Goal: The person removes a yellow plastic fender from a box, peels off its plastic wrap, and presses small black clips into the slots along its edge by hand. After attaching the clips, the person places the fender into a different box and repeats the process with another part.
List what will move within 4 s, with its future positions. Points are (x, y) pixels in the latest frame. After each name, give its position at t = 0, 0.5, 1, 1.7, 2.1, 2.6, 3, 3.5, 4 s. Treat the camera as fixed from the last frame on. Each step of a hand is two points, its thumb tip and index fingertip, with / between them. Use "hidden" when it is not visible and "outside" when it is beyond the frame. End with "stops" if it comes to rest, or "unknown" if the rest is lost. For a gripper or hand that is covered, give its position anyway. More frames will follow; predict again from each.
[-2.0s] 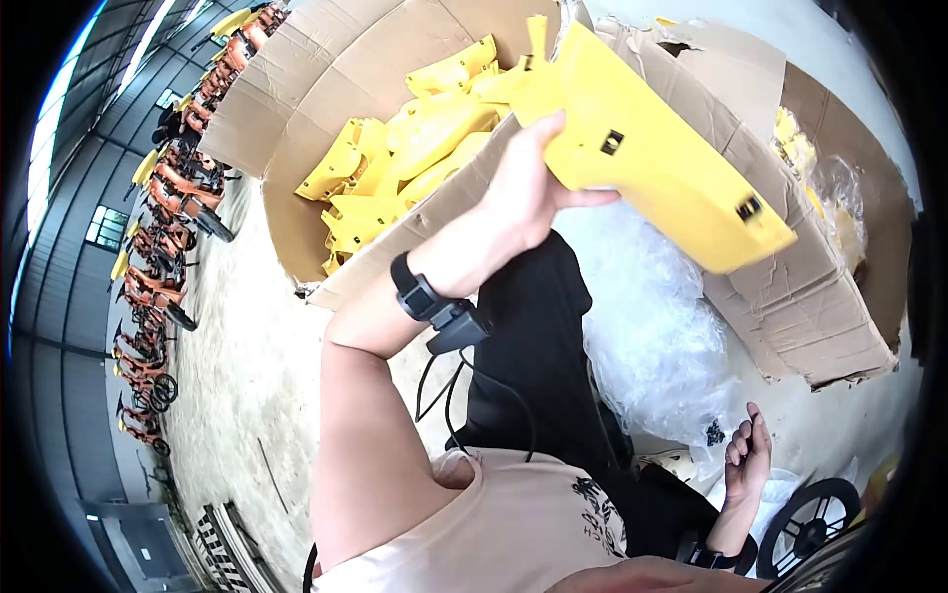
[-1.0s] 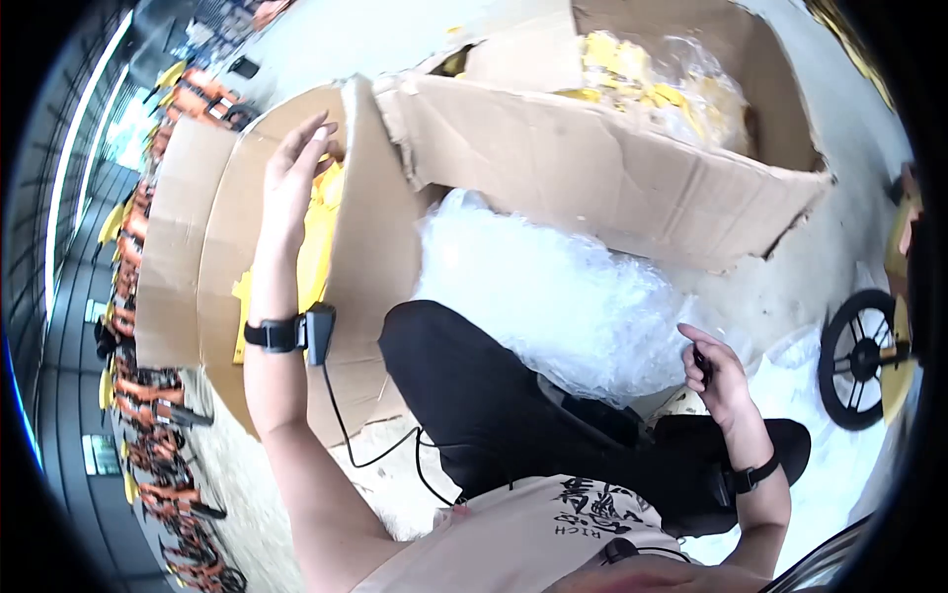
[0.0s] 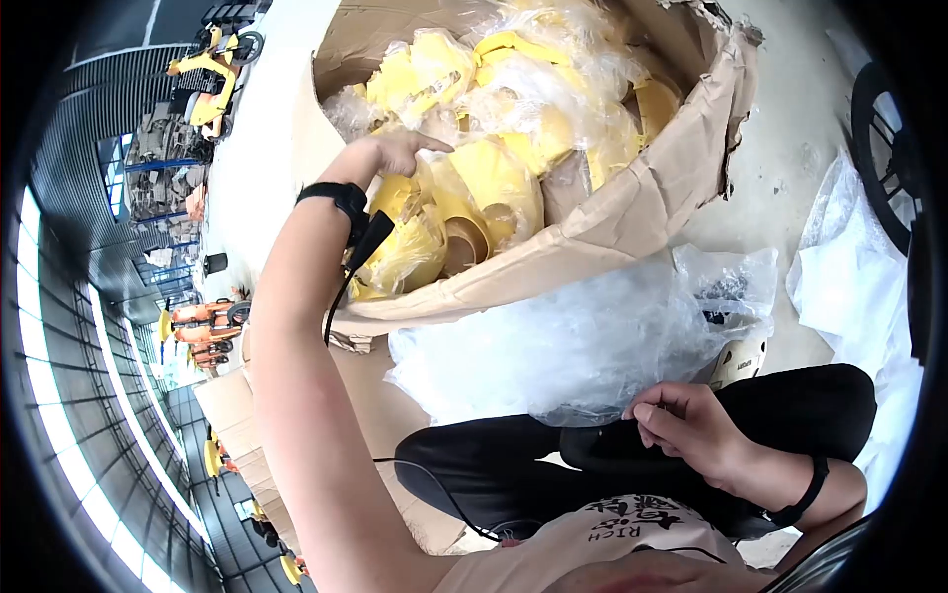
yellow plastic fender: hidden hidden (312, 109) (524, 502) (600, 361) (623, 324) (616, 324) (618, 374) (606, 373)
clear plastic wrap: hidden hidden (335, 121) (560, 555) (624, 373) (636, 361) (641, 355) (617, 393) (624, 401)
left hand: (401, 170)/(451, 148) (390, 175)/(421, 168) (229, 131)/(215, 98) (448, 487)/(460, 466) (576, 308)/(587, 285) (633, 355)/(627, 338) (642, 367)/(638, 357) (593, 377)/(596, 378) (597, 406)/(603, 397)
right hand: (640, 411)/(629, 420) (647, 407)/(636, 414) (648, 427)/(638, 432) (764, 378)/(743, 363) (733, 396)/(716, 384) (709, 400)/(692, 388) (709, 396)/(694, 382) (701, 404)/(683, 393) (689, 392)/(675, 380)

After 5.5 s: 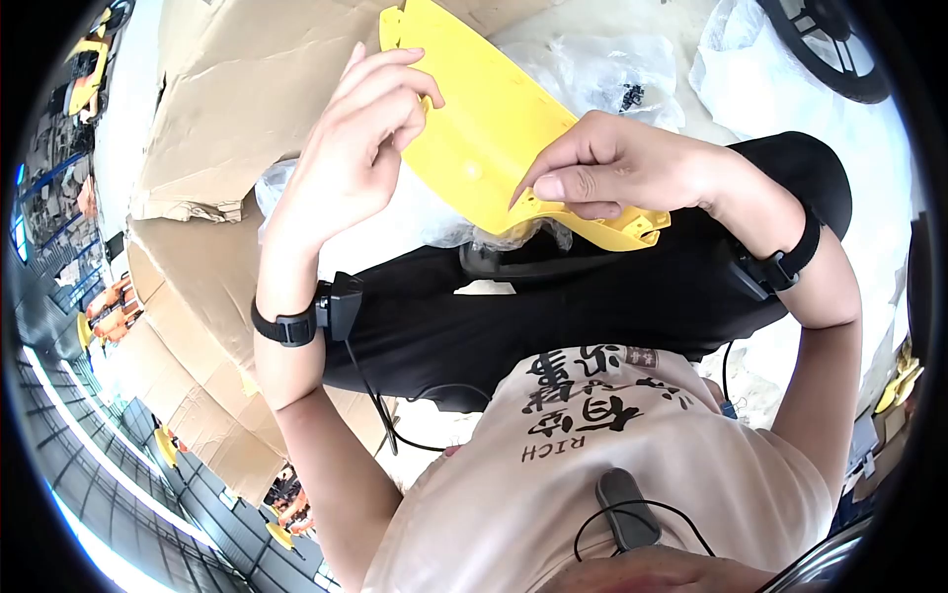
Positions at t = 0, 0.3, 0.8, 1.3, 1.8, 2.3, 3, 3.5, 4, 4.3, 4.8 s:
yellow plastic fender: (496, 136) (515, 150) (530, 195) (463, 155) (460, 154) (458, 153) (471, 159) (480, 165) (487, 167) (488, 167) (449, 153)
handful of small black clips: hidden hidden (579, 176) (573, 143) (560, 111) (584, 111) (590, 87) (594, 71) (589, 82) (582, 84) (572, 115)
small black clip: hidden hidden hidden hidden (524, 100) (530, 82) (528, 78) (535, 84) (532, 94) (527, 92) (467, 49)
left hand: (380, 134)/(401, 132) (423, 131)/(407, 78) (481, 166)/(503, 137) (444, 185)/(393, 96) unknown
right hand: (544, 191)/(531, 210) (533, 171)/(524, 181) (529, 151)/(513, 192) (546, 101)/(513, 125) (537, 76)/(500, 86) (543, 81)/(508, 75) (545, 74)/(533, 85) (549, 83)/(545, 90) (541, 95)/(540, 104) (540, 85)/(539, 97) (540, 83)/(500, 75)

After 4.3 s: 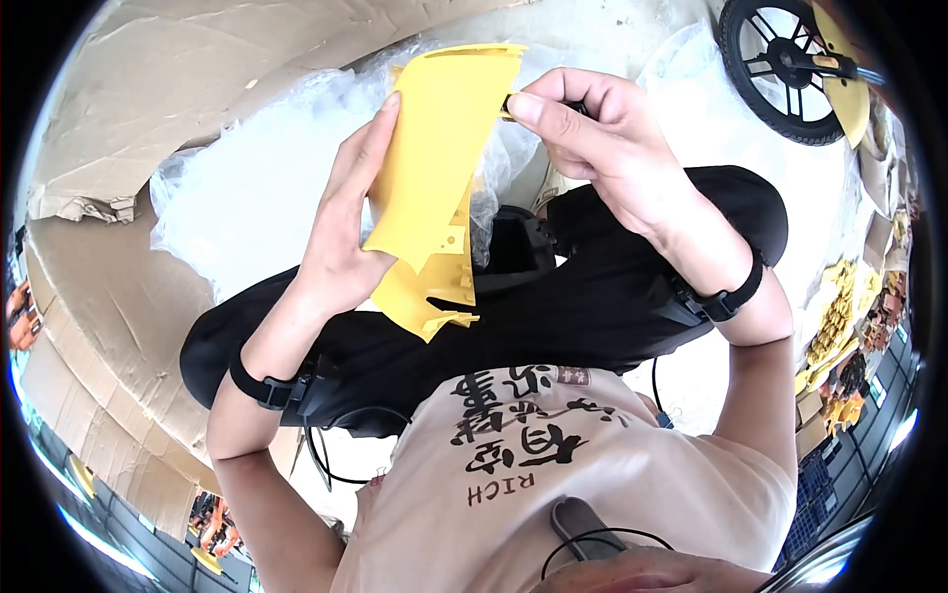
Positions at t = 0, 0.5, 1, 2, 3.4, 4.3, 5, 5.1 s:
yellow plastic fender: (436, 185) (390, 163) (385, 172) (397, 166) (418, 186) (408, 202) (421, 214) (428, 218)
handful of small black clips: (575, 110) (559, 144) (560, 161) hidden hidden (512, 195) stops
small black clip: (507, 105) (439, 40) (401, 25) (461, 45) (477, 65) (389, 63) (410, 64) (424, 62)
small black clip: hidden hidden hidden (457, 200) (443, 215) (391, 138) (392, 140) (403, 145)
left hand: (427, 214)/(396, 95) (357, 203)/(326, 77) (348, 201)/(324, 84) (406, 190)/(330, 90) (413, 183)/(365, 99) (372, 183)/(352, 126) (377, 171)/(379, 126) (384, 168)/(383, 125)
right hand: (527, 102)/(517, 113) (534, 101)/(477, 80) (523, 128)/(472, 116) (480, 195)/(456, 200) (457, 215)/(449, 225) (488, 122)/(467, 176) (491, 139)/(447, 177) (491, 140)/(447, 178)

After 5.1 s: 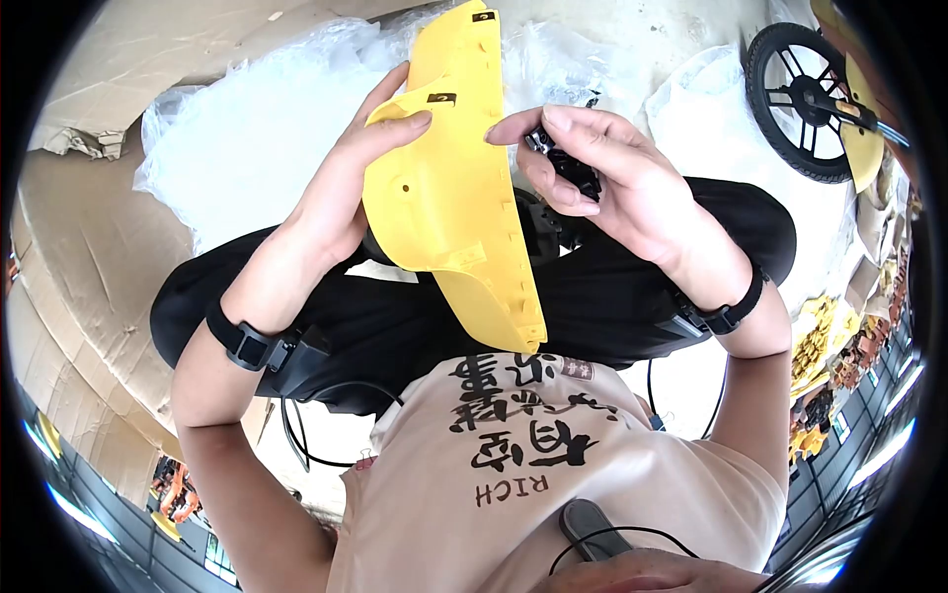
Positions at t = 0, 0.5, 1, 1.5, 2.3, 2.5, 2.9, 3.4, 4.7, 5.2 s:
yellow plastic fender: (456, 181) (461, 192) (474, 207) (477, 201) (484, 222) (486, 229) (487, 227) (472, 214) (450, 181) (452, 185)
handful of small black clips: (575, 172) (570, 182) (573, 163) (562, 179) (571, 175) (561, 190) (557, 184) (559, 152) (554, 196) (557, 200)
small black clip: (483, 16) (512, 14) (534, 21) (535, 26) (538, 34) (557, 38) (561, 34) hidden hidden hidden
small black clip: (441, 98) (455, 112) (464, 128) (428, 89) (477, 132) (494, 139) (498, 139) (469, 122) (411, 81) (418, 83)
small black clip: (539, 141) (527, 149) (521, 154) (501, 175) (486, 178) (480, 179) (478, 179) (493, 159) (486, 208) (486, 212)
small black clip: hidden hidden hidden hidden hidden hidden hidden (460, 150) (421, 141) (422, 146)
left hand: (424, 116)/(418, 76) (430, 124)/(430, 72) (442, 133)/(444, 73) (414, 110)/(442, 90) (456, 164)/(459, 93) (467, 173)/(466, 93) (460, 182)/(471, 90) (439, 158)/(450, 80) (400, 126)/(429, 116) (402, 133)/(432, 119)
right hand: (559, 106)/(497, 138) (544, 153)/(488, 138) (518, 174)/(489, 144) (508, 185)/(487, 166) (505, 184)/(496, 170) (496, 185)/(493, 173) (492, 181)/(494, 177) (511, 151)/(498, 150) (503, 206)/(490, 201) (504, 212)/(501, 206)

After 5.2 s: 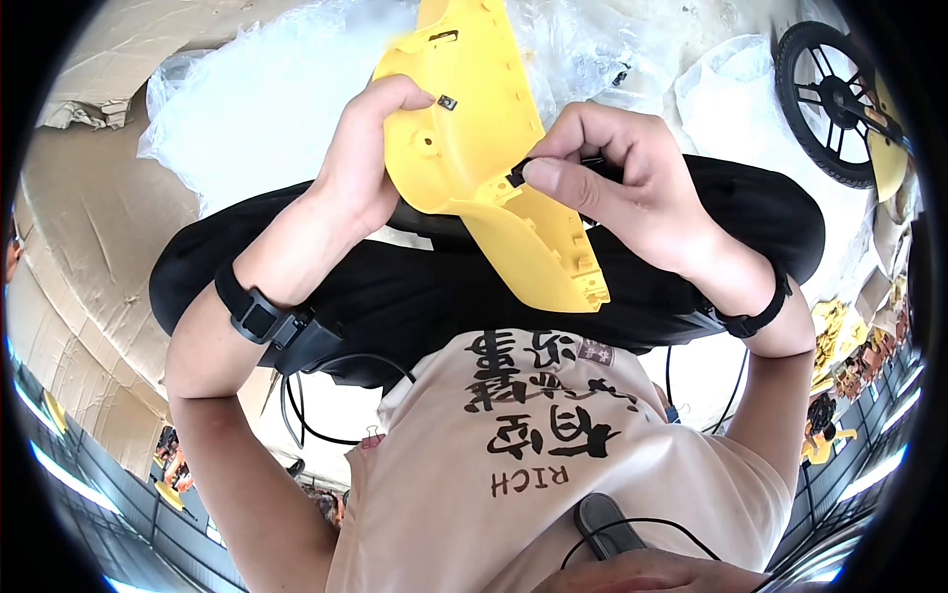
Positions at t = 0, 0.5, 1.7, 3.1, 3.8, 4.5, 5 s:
yellow plastic fender: (477, 145) (470, 150) (490, 163) (484, 152) (433, 96) (435, 98) (419, 93)
handful of small black clips: (597, 166) (579, 186) (586, 108) hidden (676, 84) (642, 118) (605, 158)
small black clip: (443, 36) (435, 42) (482, 52) (451, 34) outside outside (350, 10)
small black clip: (517, 173) (493, 198) (514, 237) (510, 222) (389, 70) (401, 71) (434, 106)
small black clip: (446, 102) (437, 107) (455, 83) (535, 92) (594, 86) (567, 136) (543, 179)
left hand: (424, 86)/(457, 76) (421, 92)/(460, 80) (450, 92)/(470, 34) (431, 75)/(441, 38) (330, 26)/(371, 24) (333, 36)/(361, 28) (344, 54)/(366, 33)
right hand: (538, 174)/(534, 169) (509, 200)/(521, 203) (522, 133)/(511, 122) (557, 81)/(524, 85) (614, 86)/(586, 67) (585, 127)/(571, 119) (552, 183)/(548, 176)

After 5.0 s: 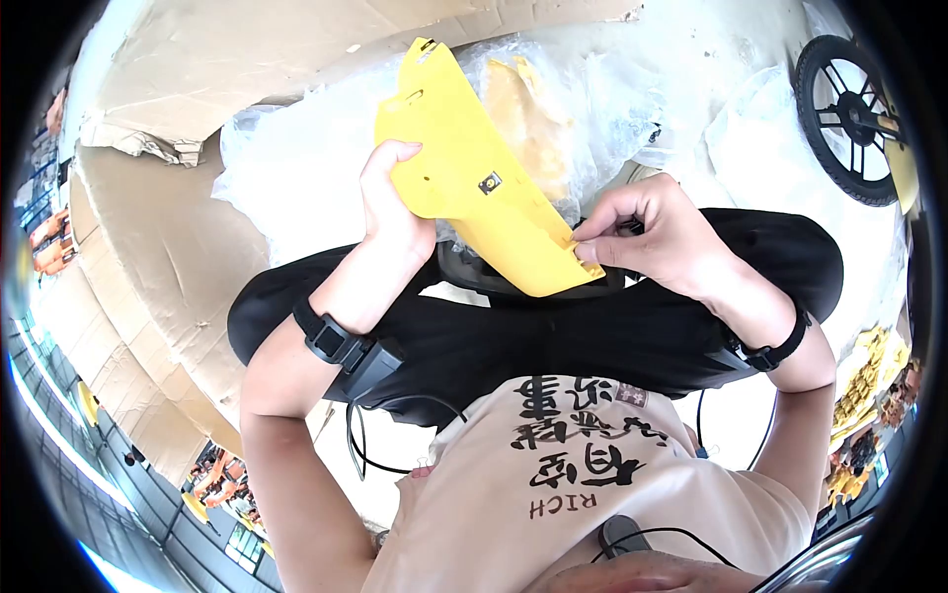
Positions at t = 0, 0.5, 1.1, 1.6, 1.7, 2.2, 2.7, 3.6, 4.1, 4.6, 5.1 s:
yellow plastic fender: (477, 175) (501, 185) (484, 191) (378, 190) (236, 217) (155, 364) hidden hidden hidden hidden hidden
clear plastic wrap: (536, 130) (536, 130) (536, 130) (536, 130) (536, 130) (536, 130) (536, 130) (536, 130) (541, 156) (518, 153) (501, 134)
handful of small black clips: (630, 227) hidden hidden hidden hidden (647, 176) (640, 188) (730, 154) (724, 140) (728, 145) (747, 145)
small black clip: (428, 46) (454, 37) (439, 58) hidden hidden hidden hidden hidden hidden hidden hidden
small black clip: (489, 182) (469, 178) (482, 180) (329, 156) (178, 230) hidden hidden hidden hidden hidden hidden
small black clip: (579, 248) (585, 267) (577, 274) hidden hidden hidden hidden hidden hidden hidden hidden
left hand: (412, 137)/(428, 114) (424, 134)/(442, 119) (417, 147)/(446, 128) (267, 243)/(322, 173) (181, 292)/(209, 219) (161, 396)/(157, 390) (176, 399)/(173, 399) (809, 420)/(820, 415) (571, 176)/(534, 157) (480, 104)/(490, 128) (403, 3)/(406, 34)
right hand: (587, 251)/(583, 244) (599, 249)/(573, 254) (581, 258)/(563, 257) (674, 90)/(650, 78) (656, 99)/(629, 93) (623, 132)/(602, 129) (627, 155)/(595, 139) (728, 109)/(688, 78) (727, 92)/(698, 64) (726, 93)/(706, 76) (757, 68)/(739, 119)

